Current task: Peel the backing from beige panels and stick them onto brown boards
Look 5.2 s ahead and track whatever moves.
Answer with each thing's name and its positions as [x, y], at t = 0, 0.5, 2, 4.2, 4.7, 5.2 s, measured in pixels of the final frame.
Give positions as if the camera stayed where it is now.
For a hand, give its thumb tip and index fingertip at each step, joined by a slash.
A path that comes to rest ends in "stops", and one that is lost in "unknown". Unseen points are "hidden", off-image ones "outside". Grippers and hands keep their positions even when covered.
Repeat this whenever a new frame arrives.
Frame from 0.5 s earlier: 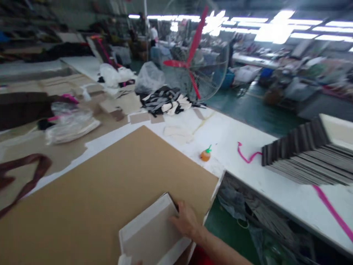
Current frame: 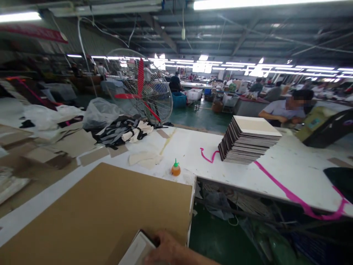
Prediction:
beige panel with white edges: [138, 251] outside outside outside outside outside
stack of dark brown boards: [148, 236] outside outside outside outside outside
right hand: [143, 263]/[146, 244] outside/[153, 250] outside/[175, 258] outside outside outside

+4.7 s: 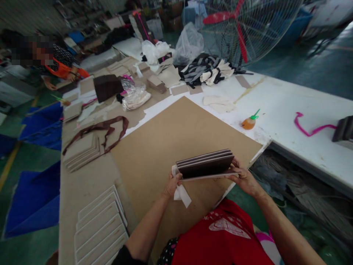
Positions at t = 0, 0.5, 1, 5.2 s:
beige panel with white edges: [208, 177] [200, 177] [262, 159] hidden
stack of dark brown boards: [205, 163] [198, 161] [185, 158] outside
bunch of white strips: [180, 191] [181, 191] [173, 187] outside
left hand: [182, 172]/[180, 177] [187, 174]/[184, 174] [175, 168]/[165, 175] outside
right hand: [226, 175]/[225, 176] [221, 175]/[222, 172] [285, 175]/[284, 172] unknown

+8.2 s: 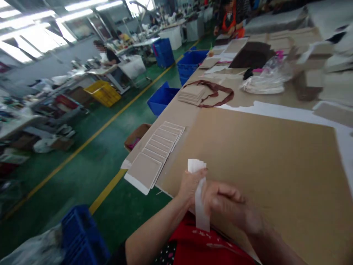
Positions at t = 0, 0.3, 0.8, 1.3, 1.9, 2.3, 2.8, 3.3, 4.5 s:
bunch of white strips: [200, 191] [193, 202] [154, 176] [131, 173] [117, 166] [121, 164] [130, 166] [135, 167] [136, 167]
single white strip: hidden hidden hidden hidden [147, 153] [130, 156] [128, 154] [130, 154] [137, 154]
left hand: [208, 169]/[203, 171] [205, 182]/[198, 184] [157, 165]/[161, 163] [131, 161]/[137, 163] [118, 153]/[120, 158] [123, 165]/[123, 167] [127, 167]/[133, 163] [133, 166]/[138, 163] [132, 167]/[138, 164]
right hand: [209, 204]/[213, 215] [195, 179]/[195, 180] [164, 159]/[164, 158] [138, 165]/[142, 169] [155, 156]/[160, 159] [142, 160]/[144, 166] [139, 158]/[141, 162] [141, 158]/[142, 162] [154, 163]/[158, 164]

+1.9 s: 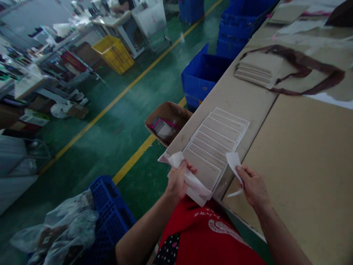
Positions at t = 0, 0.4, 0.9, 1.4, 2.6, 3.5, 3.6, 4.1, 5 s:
bunch of white strips: [190, 179] [174, 163] [181, 164] [185, 166] [185, 165] [185, 164] [185, 163] [181, 161] [173, 153]
single white strip: [234, 166] [203, 166] [193, 159] [193, 158] [200, 161] [200, 162] [201, 161] [197, 162] [196, 163]
beige panel with white edges: [202, 173] [202, 173] [202, 173] [202, 173] [202, 173] [202, 173] [202, 173] [190, 173] [191, 175]
left hand: [189, 159]/[187, 164] [177, 165]/[175, 167] [177, 165]/[184, 161] [182, 165]/[188, 161] [180, 164]/[187, 162] [180, 163]/[187, 161] [179, 162]/[187, 161] [176, 162]/[184, 159] [179, 155]/[177, 155]
right hand: [236, 167]/[236, 170] [205, 164]/[206, 171] [192, 156]/[193, 161] [193, 156]/[193, 160] [215, 167]/[217, 168] [215, 169]/[214, 169] [220, 173]/[220, 171] [207, 191]/[211, 191] [200, 195]/[201, 196]

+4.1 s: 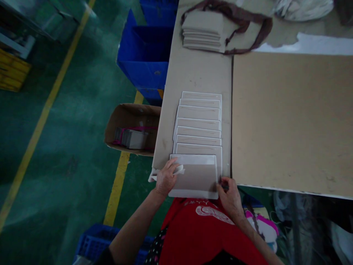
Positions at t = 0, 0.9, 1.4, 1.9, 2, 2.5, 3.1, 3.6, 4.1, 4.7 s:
bunch of white strips: [178, 170] [163, 167] [175, 174] [196, 176] [198, 177] [187, 165] [180, 165] [177, 165] [162, 172] [161, 171]
single white strip: [193, 160] [194, 162] [229, 157] [271, 150] stops
single white strip: hidden hidden hidden hidden hidden [206, 170] [197, 174] [192, 155] [188, 152] [188, 152]
beige panel with white edges: [194, 177] [195, 179] [228, 174] [269, 168] stops
left hand: [172, 173]/[180, 166] [171, 165]/[168, 165] [183, 164]/[181, 163] [207, 167]/[202, 168] unknown
right hand: [218, 184]/[221, 180] [218, 194]/[216, 193] unknown

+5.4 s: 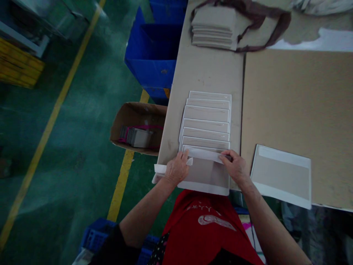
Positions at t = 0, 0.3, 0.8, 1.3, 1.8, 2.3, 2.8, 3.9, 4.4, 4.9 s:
bunch of white strips: [163, 169] [162, 168] [162, 170] [161, 171] [176, 164] [170, 164] hidden [250, 169] [252, 168] [227, 177]
single white strip: [204, 155] [203, 153] [204, 152] [204, 152] [206, 152] [244, 153] hidden hidden hidden hidden
beige panel with brown back: [205, 172] [205, 172] [205, 172] [204, 170] [204, 170] [238, 180] [320, 187] [287, 176] [292, 175] [309, 178]
left hand: [185, 164]/[187, 151] [185, 164]/[187, 151] [184, 164]/[186, 150] [186, 159]/[184, 148] [178, 165]/[178, 163] [178, 166]/[174, 165] unknown
right hand: [221, 156]/[221, 157] [221, 152]/[223, 153] [221, 152]/[224, 151] [223, 157]/[221, 155] [227, 173]/[231, 170] [268, 192]/[259, 183] [301, 186]/[309, 173] [301, 184]/[307, 181] [307, 181]/[302, 178] [301, 167]/[303, 156]

